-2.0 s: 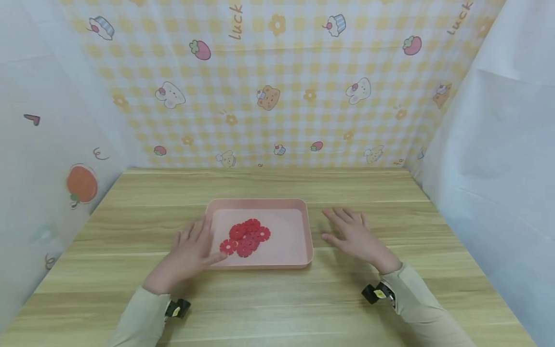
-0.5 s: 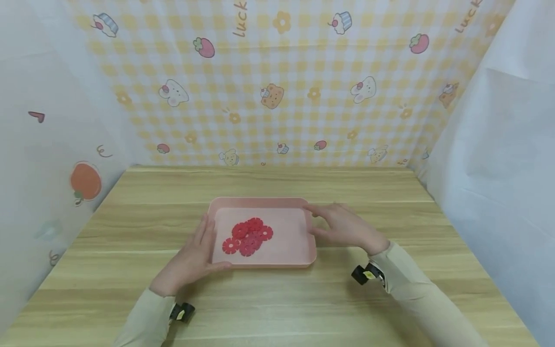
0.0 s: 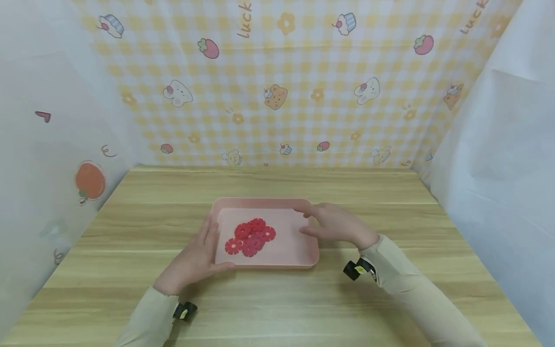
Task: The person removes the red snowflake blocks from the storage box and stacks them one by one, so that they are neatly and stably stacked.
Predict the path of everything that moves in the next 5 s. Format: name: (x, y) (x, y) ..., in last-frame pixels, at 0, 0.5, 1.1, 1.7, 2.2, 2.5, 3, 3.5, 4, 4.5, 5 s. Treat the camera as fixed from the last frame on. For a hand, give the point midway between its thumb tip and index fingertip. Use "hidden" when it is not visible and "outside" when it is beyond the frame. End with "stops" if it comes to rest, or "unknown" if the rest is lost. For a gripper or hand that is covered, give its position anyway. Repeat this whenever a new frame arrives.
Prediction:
right hand: (292, 220) (284, 220) (278, 222) (268, 221) (261, 217) (258, 221) (252, 227) (252, 230) (254, 227) (257, 224) (262, 221)

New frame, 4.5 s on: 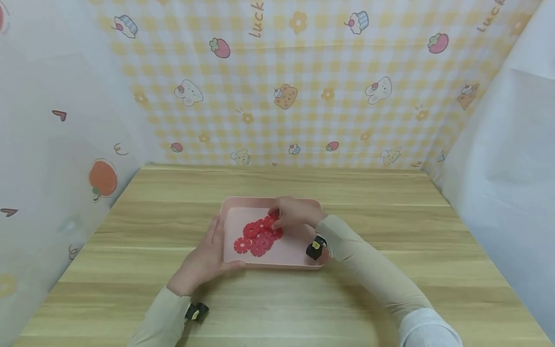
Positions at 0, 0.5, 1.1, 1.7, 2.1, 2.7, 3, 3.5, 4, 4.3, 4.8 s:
red snowflake block: (271, 221) (276, 218) (286, 214) (307, 209) (319, 209) (335, 216) (339, 220) (342, 226) (344, 229) stops
right hand: (266, 224) (271, 221) (282, 218) (303, 213) (315, 213) (332, 219) (335, 224) (339, 229) (342, 232) stops

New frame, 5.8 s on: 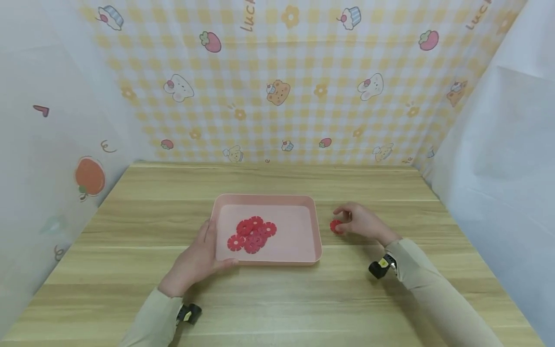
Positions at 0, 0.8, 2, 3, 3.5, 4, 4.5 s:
right hand: (333, 222) (317, 213) (291, 215) (270, 216) (267, 222) (266, 226) (263, 231)

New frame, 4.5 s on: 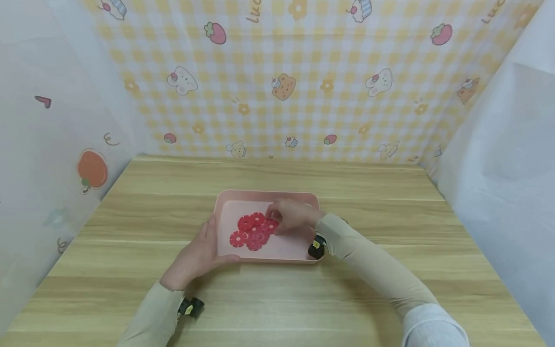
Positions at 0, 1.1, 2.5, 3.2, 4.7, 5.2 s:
red snowflake block: (271, 227) (277, 219) (330, 211) (343, 223) stops
right hand: (266, 228) (273, 221) (327, 213) (340, 226) stops

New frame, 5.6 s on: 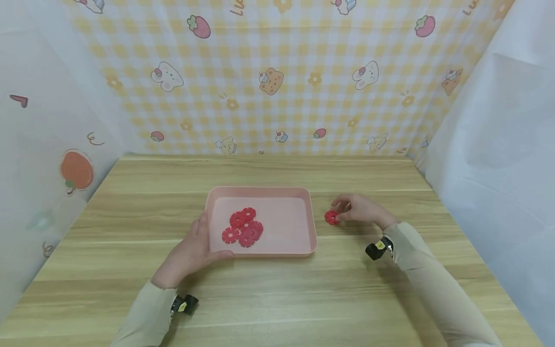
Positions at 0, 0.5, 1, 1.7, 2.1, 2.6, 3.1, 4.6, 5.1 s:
red snowflake block: (249, 214) (249, 214) (249, 214) (249, 214) (249, 214) (249, 214) (249, 214) (257, 214) (264, 209)
right hand: (331, 215) (325, 209) (315, 207) (290, 201) (273, 205) (260, 212) (250, 216) (253, 218) (259, 214)

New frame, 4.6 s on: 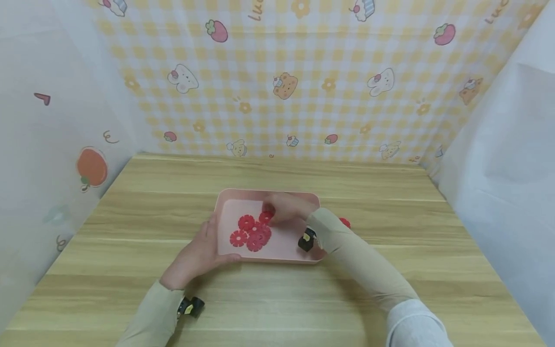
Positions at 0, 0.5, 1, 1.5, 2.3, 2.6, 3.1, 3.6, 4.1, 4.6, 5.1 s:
red snowflake block: (266, 217) (273, 213) (282, 210) (295, 207) (325, 210) (336, 216) (343, 221) stops
right hand: (262, 221) (269, 218) (279, 212) (292, 209) (323, 213) (334, 219) (340, 225) (341, 227) (340, 226) (339, 221) (336, 217)

